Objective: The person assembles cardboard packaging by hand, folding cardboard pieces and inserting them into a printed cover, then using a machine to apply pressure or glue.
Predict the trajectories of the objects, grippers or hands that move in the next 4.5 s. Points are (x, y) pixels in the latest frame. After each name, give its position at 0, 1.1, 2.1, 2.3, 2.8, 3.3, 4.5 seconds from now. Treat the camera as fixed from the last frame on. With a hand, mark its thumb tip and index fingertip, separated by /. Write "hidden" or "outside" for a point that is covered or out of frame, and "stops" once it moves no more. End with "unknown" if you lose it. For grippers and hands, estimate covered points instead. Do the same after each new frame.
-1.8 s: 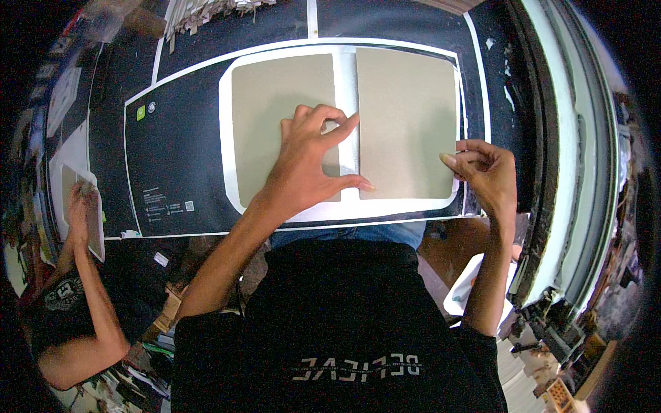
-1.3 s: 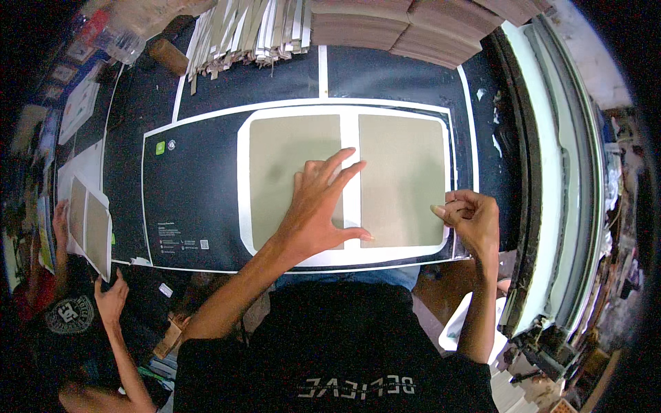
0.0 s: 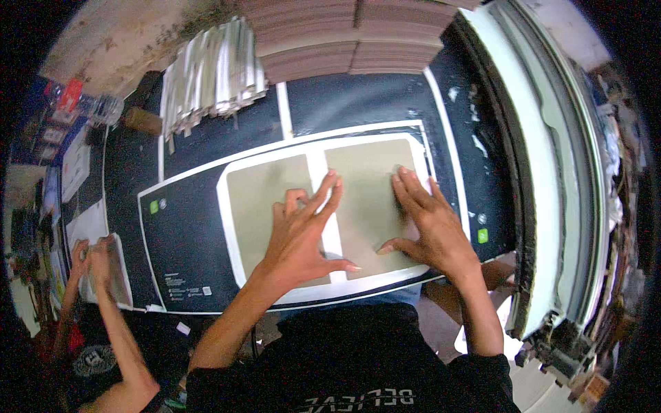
narrow white spine strip: hidden hidden hidden (177, 139) (194, 210) (362, 195) (328, 220)
left hand: (349, 274)/(339, 183) (352, 269)/(343, 181) (190, 147)/(176, 155) (184, 145)/(179, 150) (207, 268)/(205, 273) (331, 290)/(328, 279) (329, 218)/(326, 171)
right hand: (391, 248)/(397, 174) (394, 259)/(398, 172) (394, 262)/(407, 172) (393, 260)/(405, 171) (389, 253)/(402, 177) (346, 252)/(343, 249) (341, 254)/(343, 255)

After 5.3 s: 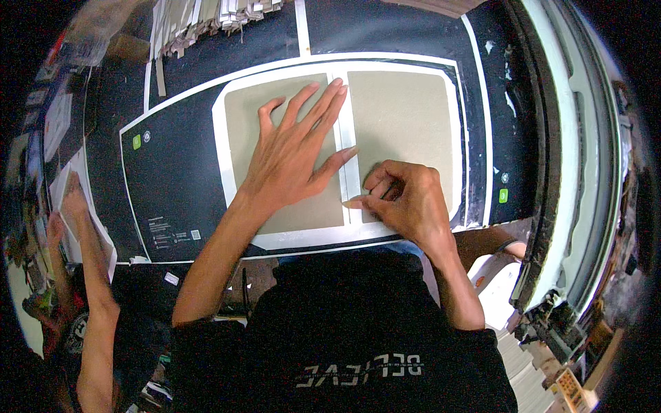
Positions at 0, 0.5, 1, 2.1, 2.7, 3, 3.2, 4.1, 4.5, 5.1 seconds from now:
left hand: (349, 153)/(342, 92) (347, 151)/(343, 92) (347, 152)/(343, 93) (348, 153)/(341, 95) (349, 151)/(338, 94) (338, 146)/(333, 96) (350, 116)/(352, 83) (421, 86)/(417, 66) (417, 77)/(418, 69) (421, 101)/(431, 63)
right hand: (359, 200)/(376, 192) (356, 203)/(376, 191) (357, 203)/(375, 192) (374, 174)/(390, 143) (371, 166)/(397, 122) (371, 164)/(391, 135) (407, 137)/(418, 117) (444, 81)/(441, 75) (442, 82)/(440, 74) (444, 94)/(442, 77)

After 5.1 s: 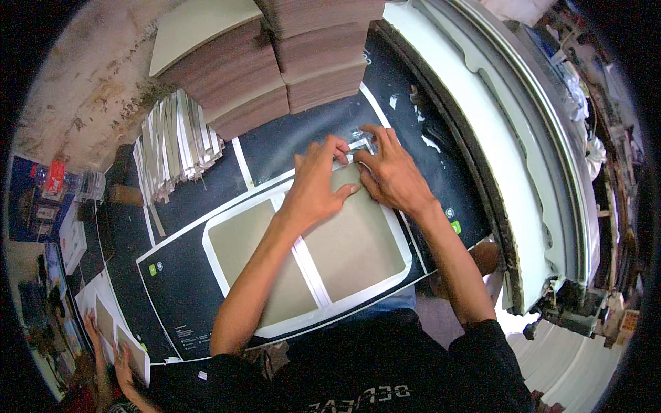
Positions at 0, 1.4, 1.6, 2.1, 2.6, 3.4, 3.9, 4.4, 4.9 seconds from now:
right hand: (367, 171)/(360, 157) (368, 173)/(340, 124) (371, 167)/(345, 118) (361, 176)/(342, 119) (375, 172)/(375, 110) (369, 176)/(343, 124) (373, 167)/(364, 112) (358, 178)/(358, 118) (358, 214)/(348, 169)

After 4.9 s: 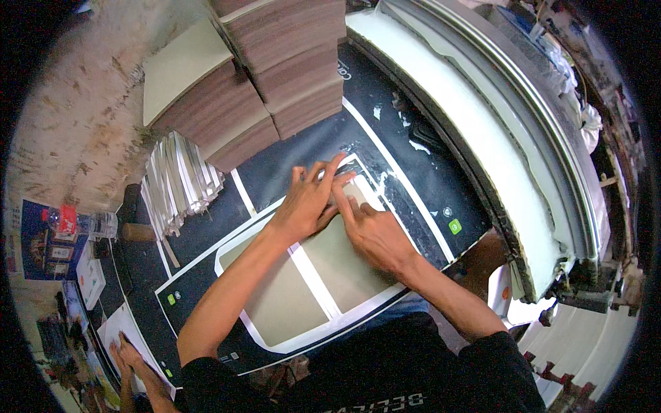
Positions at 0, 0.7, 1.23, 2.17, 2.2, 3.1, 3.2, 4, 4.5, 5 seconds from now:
white cover sheet: (310, 269) (303, 272) (303, 272) (289, 274) (289, 273) (281, 281) (277, 283) (282, 284) (287, 284) (292, 277)
left hand: (340, 207)/(348, 166) (336, 233)/(325, 212) (243, 260)/(218, 251) (241, 258)/(218, 246) (240, 257)/(217, 245) (229, 259)/(201, 240) (229, 261)/(201, 241) (226, 257)/(196, 240) (241, 261)/(207, 239) (239, 263)/(219, 251)
right hand: (358, 226)/(342, 185) (335, 283)/(354, 221) (335, 265)/(335, 258) (241, 246)/(202, 220) (241, 244)/(203, 218) (232, 242)/(195, 214) (233, 245)/(193, 220) (238, 250)/(190, 230) (242, 253)/(199, 241) (263, 254)/(223, 231)

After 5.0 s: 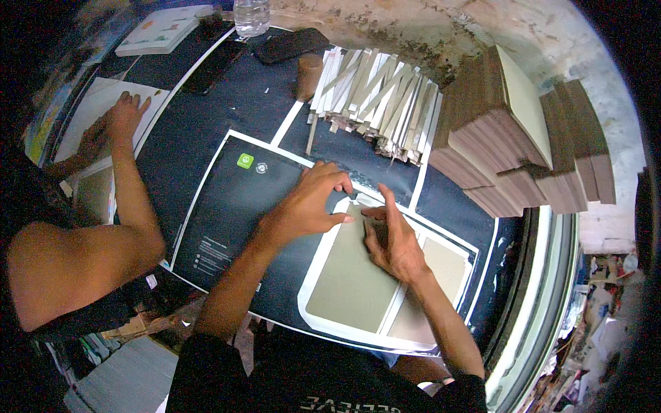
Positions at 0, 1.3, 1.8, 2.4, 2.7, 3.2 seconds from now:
left hand: (347, 215)/(348, 188) (340, 202)/(346, 164) (343, 208)/(348, 167) (349, 229)/(351, 194) (342, 227)/(330, 179) (334, 202)/(323, 167)
right hand: (371, 232)/(379, 186) (366, 229)/(358, 188) (365, 227)/(374, 185) (363, 224)/(375, 179) (362, 226)/(367, 184) (356, 209)/(349, 193)

